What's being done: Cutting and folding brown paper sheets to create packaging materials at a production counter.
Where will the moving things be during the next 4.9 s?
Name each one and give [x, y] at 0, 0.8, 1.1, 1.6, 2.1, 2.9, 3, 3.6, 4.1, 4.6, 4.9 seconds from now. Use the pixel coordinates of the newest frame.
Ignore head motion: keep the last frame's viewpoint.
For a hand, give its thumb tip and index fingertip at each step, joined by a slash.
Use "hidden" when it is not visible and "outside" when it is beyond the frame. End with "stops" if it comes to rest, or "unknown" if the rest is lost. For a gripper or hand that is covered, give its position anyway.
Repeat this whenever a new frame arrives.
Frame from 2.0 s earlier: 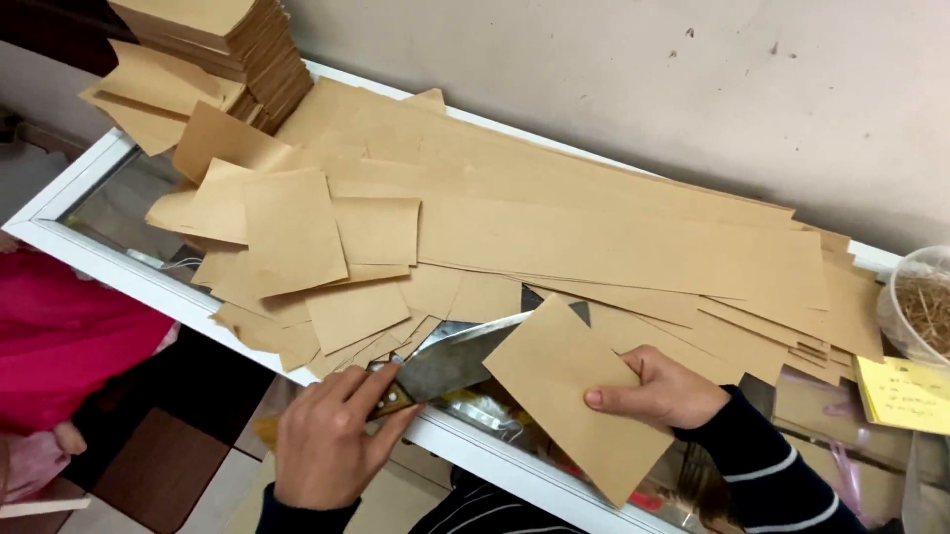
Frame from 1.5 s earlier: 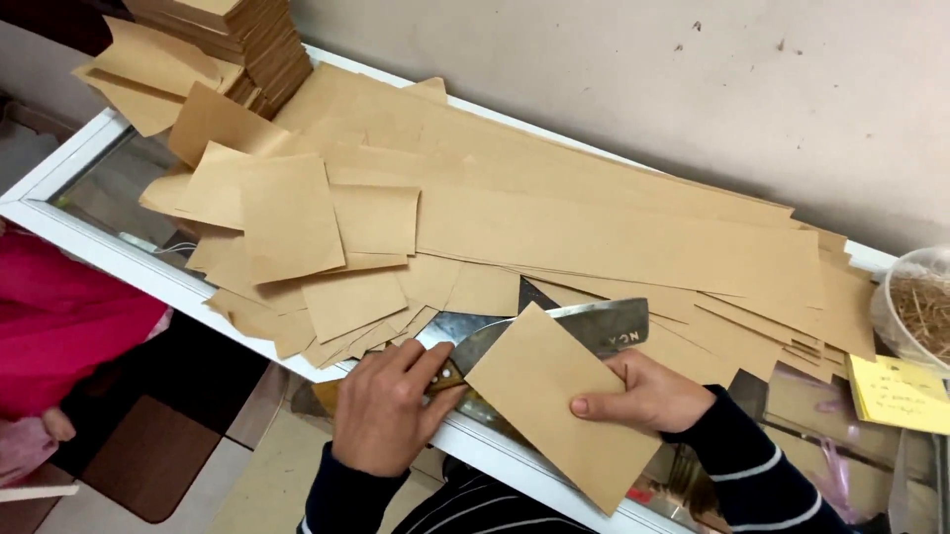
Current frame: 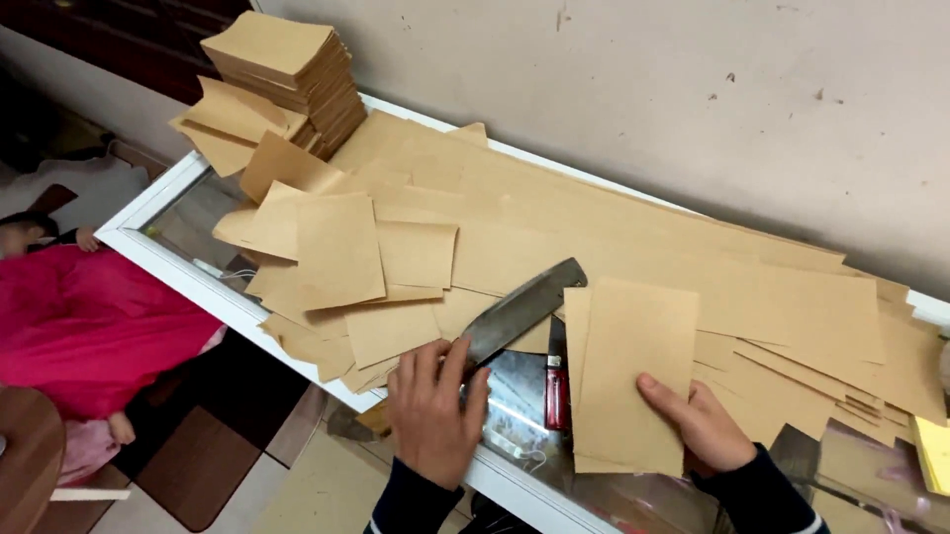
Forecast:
wooden-handled knife: [484, 335] [480, 343] [480, 343] [480, 343] [494, 332] [420, 283] [417, 282] [414, 281] [396, 283] [430, 289] [435, 295]
small brown paper sheets: [631, 378] [478, 301] [346, 274] [339, 264] stops
long brown paper strip: [668, 274] [668, 274] [668, 274] [668, 274] [668, 274] [622, 255] [624, 255] [637, 249] [617, 239] [609, 238] [625, 251]
stack of long brown paper strips: [710, 309] [710, 309] [710, 309] [710, 309] [710, 309] [624, 264] [620, 260] [625, 252] [648, 259] stops
left hand: [486, 370]/[468, 341] [454, 357]/[394, 286] [338, 310]/[256, 275] [410, 322]/[395, 292] [468, 400]/[454, 336] [409, 340]/[395, 304] [409, 341]/[394, 304] [407, 338]/[393, 307] [391, 335]/[379, 306] [416, 338]/[408, 307] [427, 342]/[416, 309]
right hand: [642, 382]/[615, 383] [633, 400]/[600, 386] [634, 399]/[602, 385] [650, 384]/[621, 372] [805, 324]/[823, 311] [573, 311]/[593, 252] [576, 307]/[598, 250] [581, 298]/[617, 236] [774, 341]/[824, 326] [832, 359]/[897, 337] [889, 332]/[899, 349]

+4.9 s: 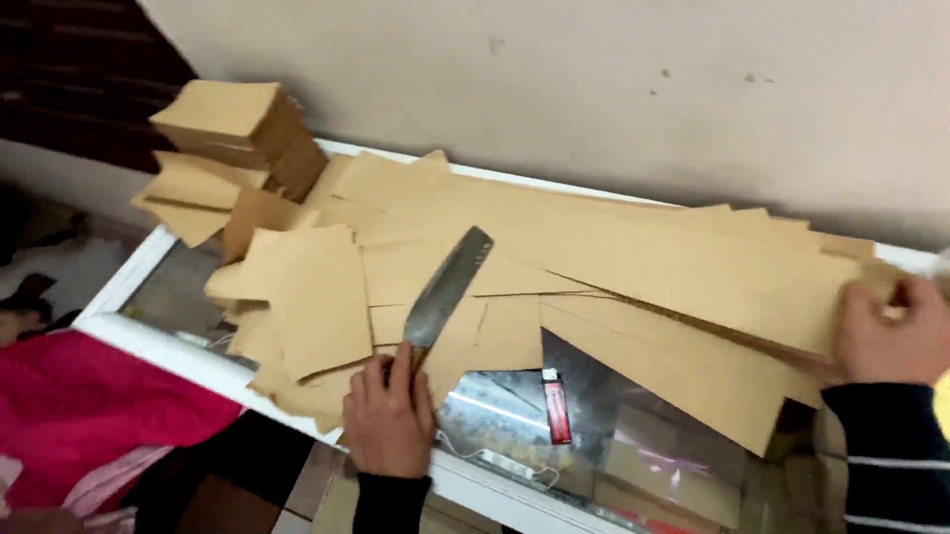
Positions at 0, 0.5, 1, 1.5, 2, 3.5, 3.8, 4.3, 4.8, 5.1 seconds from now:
wooden-handled knife: [423, 326] [424, 324] [410, 324] [406, 339] stops
long brown paper strip: [601, 249] [619, 253] [680, 173] [684, 233] [735, 342] [632, 380] [629, 392] [638, 385] stops
left hand: [422, 375]/[406, 344] [415, 373]/[405, 343] [406, 373]/[393, 345] [501, 370]/[482, 341] [677, 316]/[684, 309] [648, 435]/[705, 384] [677, 475]/[708, 406] [704, 463]/[712, 410] stops
right hand: [864, 286]/[877, 300] [849, 307]/[868, 303] [863, 454]/[873, 372] [942, 377]/outside outside [778, 446]/[765, 454] [780, 453]/[767, 459] [768, 448]/[774, 466] stops

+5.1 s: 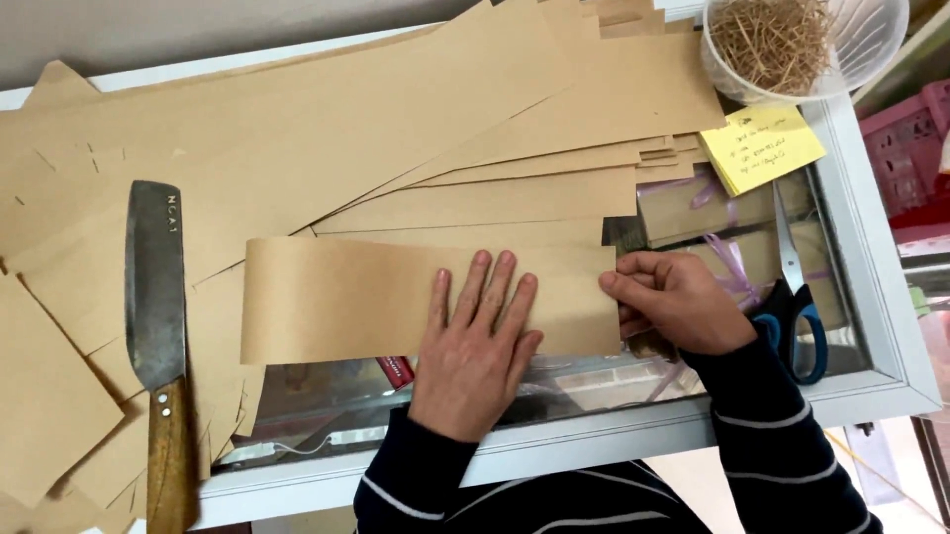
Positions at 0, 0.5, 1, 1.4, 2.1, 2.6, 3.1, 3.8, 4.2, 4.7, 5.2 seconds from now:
long brown paper strip: [430, 301] [430, 298] [431, 298] [429, 298] [429, 298] [429, 298] [428, 299] [639, 297] [639, 295] [642, 291] [646, 286]
red lighter: [395, 368] [395, 368] [395, 368] [395, 368] [395, 368] [395, 368] [395, 368] [395, 368] [395, 368] [347, 361] [334, 365]
left hand: [540, 332]/[534, 275] [541, 332]/[533, 274] [540, 332]/[534, 275] [541, 331]/[533, 274] [542, 332]/[534, 275] [542, 333]/[533, 276] [542, 333]/[534, 276] [578, 369]/[564, 300] [543, 352]/[524, 289] [479, 344]/[458, 285] [465, 345]/[451, 285]
right hand: [601, 279]/[609, 292] [602, 279]/[609, 291] [604, 279]/[612, 290] [602, 280]/[611, 289] [603, 278]/[609, 286] [602, 278]/[610, 289] [601, 277]/[613, 289] [806, 263]/[814, 278] [804, 261]/[809, 275] [803, 255]/[811, 270] [806, 251]/[815, 260]

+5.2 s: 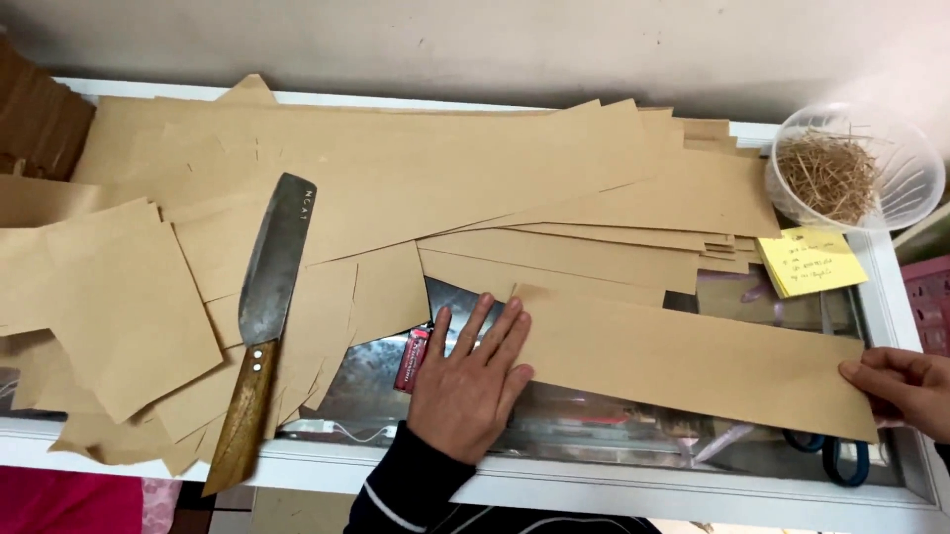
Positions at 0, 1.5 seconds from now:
red lighter: [413, 357] [428, 340]
left hand: [531, 368]/[528, 313] [430, 365]/[412, 322]
right hand: [838, 367]/[846, 378] [530, 333]/[526, 320]

